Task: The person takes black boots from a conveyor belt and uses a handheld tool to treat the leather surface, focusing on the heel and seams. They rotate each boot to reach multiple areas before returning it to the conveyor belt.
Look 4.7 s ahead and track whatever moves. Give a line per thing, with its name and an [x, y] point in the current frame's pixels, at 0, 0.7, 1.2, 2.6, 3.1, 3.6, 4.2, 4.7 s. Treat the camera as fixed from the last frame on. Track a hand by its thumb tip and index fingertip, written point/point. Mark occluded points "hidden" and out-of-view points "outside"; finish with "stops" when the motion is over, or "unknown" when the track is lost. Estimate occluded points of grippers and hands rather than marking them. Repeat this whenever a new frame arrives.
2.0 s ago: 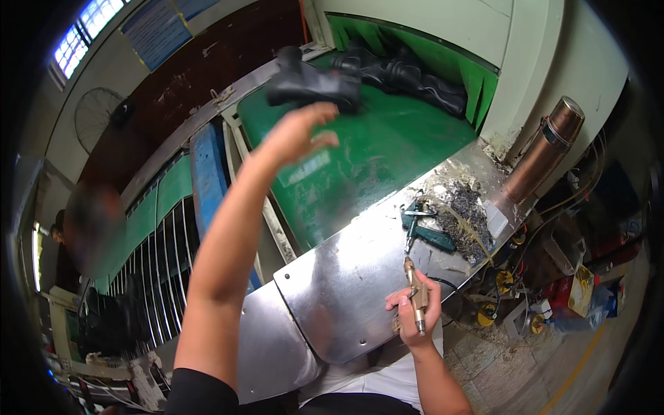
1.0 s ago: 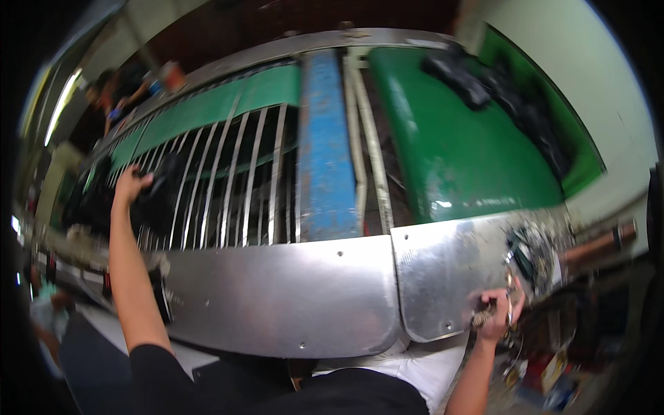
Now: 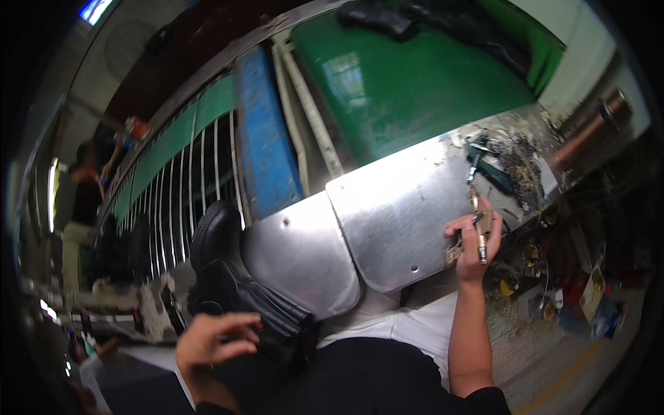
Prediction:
brass handheld spray tool with black hose: [478, 223] [476, 226] [455, 234] [337, 247] [284, 173] [295, 197] [311, 222] [299, 240]
black leather boot: [241, 296] [260, 327] [262, 249] [247, 244] [254, 242] stops
left hand: [252, 348]/[256, 324] [248, 312]/[227, 256] [183, 216]/[174, 146] [174, 146]/[198, 123] [174, 144]/[196, 116] [174, 144]/[199, 115] [172, 145]/[196, 116] [177, 140]/[200, 113]
right hand: [469, 224]/[477, 201] [466, 225]/[475, 202] [445, 237]/[449, 211] [324, 260]/[320, 229] [258, 184]/[275, 149] [288, 214]/[287, 162] [295, 230]/[288, 195] [304, 242]/[279, 207]

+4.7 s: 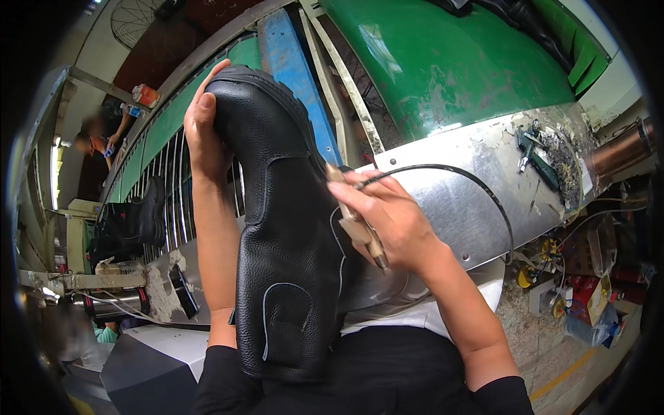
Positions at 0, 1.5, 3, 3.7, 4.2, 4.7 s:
brass handheld spray tool with black hose: [357, 223] [361, 216] [490, 298] [512, 305] [488, 311] [497, 288]
black leather boot: [287, 218] [233, 197] [336, 201] [374, 177] [303, 220] [306, 229]
left hand: [205, 92]/[232, 65] [198, 251]/[208, 243] [404, 294]/[442, 301] [449, 273]/[479, 282] [290, 253]/[288, 231] [251, 247]/[227, 212]
right hand: [358, 224]/[339, 183] [344, 216]/[339, 192] [479, 302]/[471, 276] [505, 310]/[505, 275] [480, 315]/[482, 281] [493, 287]/[485, 261]

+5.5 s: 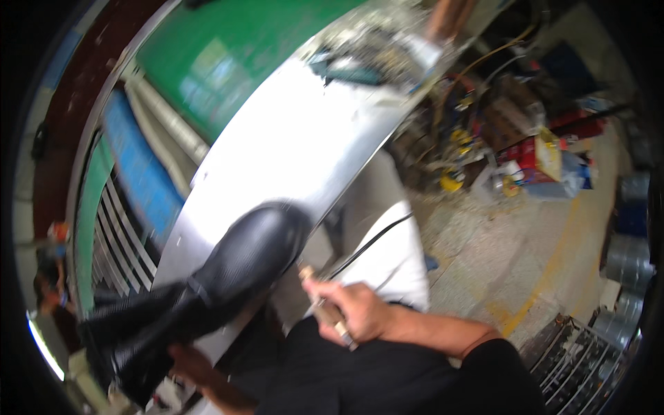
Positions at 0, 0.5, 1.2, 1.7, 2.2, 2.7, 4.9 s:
brass handheld spray tool with black hose: [328, 308] [338, 122] [350, 124] [386, 111] [381, 122] [337, 133] [322, 163]
black leather boot: [202, 296] [170, 247] outside stops
black leather boot: [106, 339] [106, 339] [106, 339] [106, 339] [77, 295] [208, 224] hidden
left hand: [165, 335]/[145, 328] [93, 239]/[97, 222] [201, 123]/[188, 97] [80, 321]/[87, 343] [75, 272]/[75, 282] [101, 210]/[98, 192] unknown
right hand: [320, 318]/[309, 283] [321, 124]/[319, 97] [332, 119]/[333, 93] [370, 94]/[372, 71] [360, 111]/[363, 79] [313, 134]/[316, 102] [297, 173]/[293, 139]

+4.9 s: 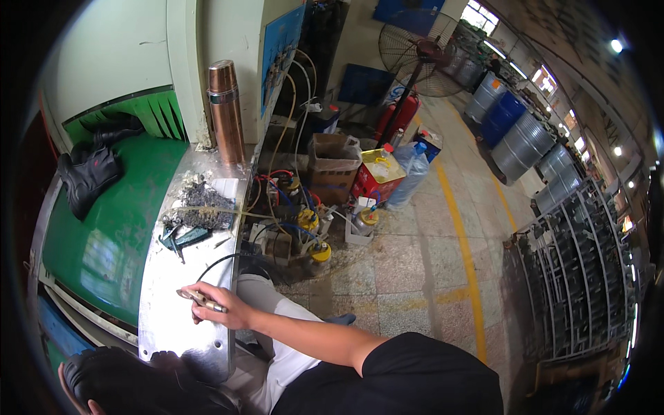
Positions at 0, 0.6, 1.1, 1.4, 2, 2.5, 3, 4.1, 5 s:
brass handheld spray tool with black hose: [202, 301] [149, 361] [148, 348] [184, 368] [187, 365] [201, 383] [222, 387] [256, 310] [230, 310]
black leather boot: hidden [139, 410] [141, 401] [154, 406] outside outside [154, 408] [144, 348] [159, 367]
right hand: [192, 314]/[180, 295] [158, 373]/[121, 354] [148, 361]/[127, 343] [184, 379]/[163, 364] [183, 374]/[170, 364] [197, 393]/[183, 379] [220, 398]/[203, 386] [246, 314]/[235, 297] [225, 314]/[213, 301]

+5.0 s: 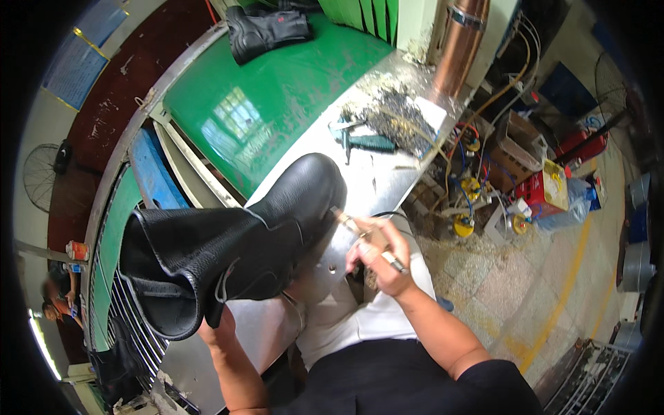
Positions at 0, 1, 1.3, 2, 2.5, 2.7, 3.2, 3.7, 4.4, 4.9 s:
brass handheld spray tool with black hose: [370, 244] [358, 174] [360, 172] [284, 229] [260, 222] [260, 223] [259, 225] [259, 213] [357, 199] [338, 208]
black leather boot: [244, 244] [279, 58] stops
black leather boot: [114, 363] [114, 363] [114, 363] [114, 363] [114, 363] [114, 363] [114, 363] [114, 363] [126, 348] [115, 345]
dark green spray gun: [361, 140] [325, 156] [311, 169] [311, 169] [301, 180] [314, 144] [404, 83] hidden hidden hidden
left hand: [209, 301]/[190, 265] [264, 165]/[269, 149] [264, 230]/[260, 212] [281, 255]/[270, 217] [260, 240]/[263, 225] [261, 239]/[263, 226] [261, 236]/[262, 220] [267, 227]/[255, 203] [92, 351]/[90, 369] [109, 341]/[121, 346]
right hand: [363, 246]/[356, 223] [347, 176]/[353, 149] [347, 175]/[353, 150] [283, 256]/[284, 197] [308, 153]/[313, 141] [336, 104]/[338, 104] [414, 72]/[405, 63] [282, 259]/[284, 208] [341, 201]/[347, 165] [324, 214]/[328, 179]

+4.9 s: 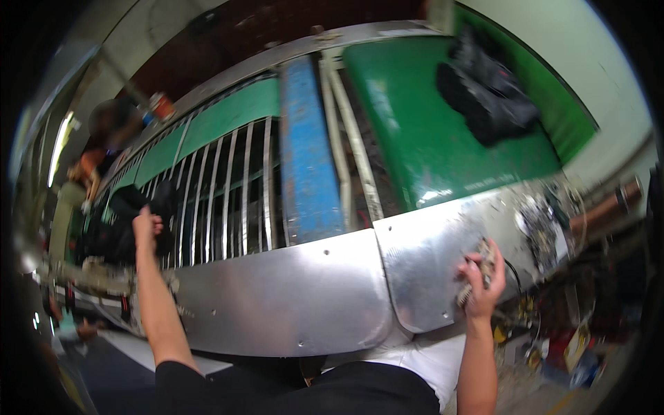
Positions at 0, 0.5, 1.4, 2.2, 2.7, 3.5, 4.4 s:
brass handheld spray tool with black hose: [483, 267] [491, 266] [496, 266] [402, 275] [388, 318] [385, 304] [393, 329]
black leather boot: [150, 213] [289, 285] [357, 364] [326, 321] [326, 316] [253, 264] [292, 270]
left hand: [145, 204]/[154, 217] [195, 263]/[229, 318] [304, 232]/[311, 169] [295, 204]/[311, 150] [269, 175]/[296, 147] [212, 267]/[229, 265] [314, 369]/[336, 365]
right hand: [472, 264]/[489, 241] [477, 267]/[492, 243] [486, 266]/[501, 240] [380, 282]/[379, 230] [379, 321]/[376, 291] [373, 306]/[371, 282] [381, 332]/[384, 303]

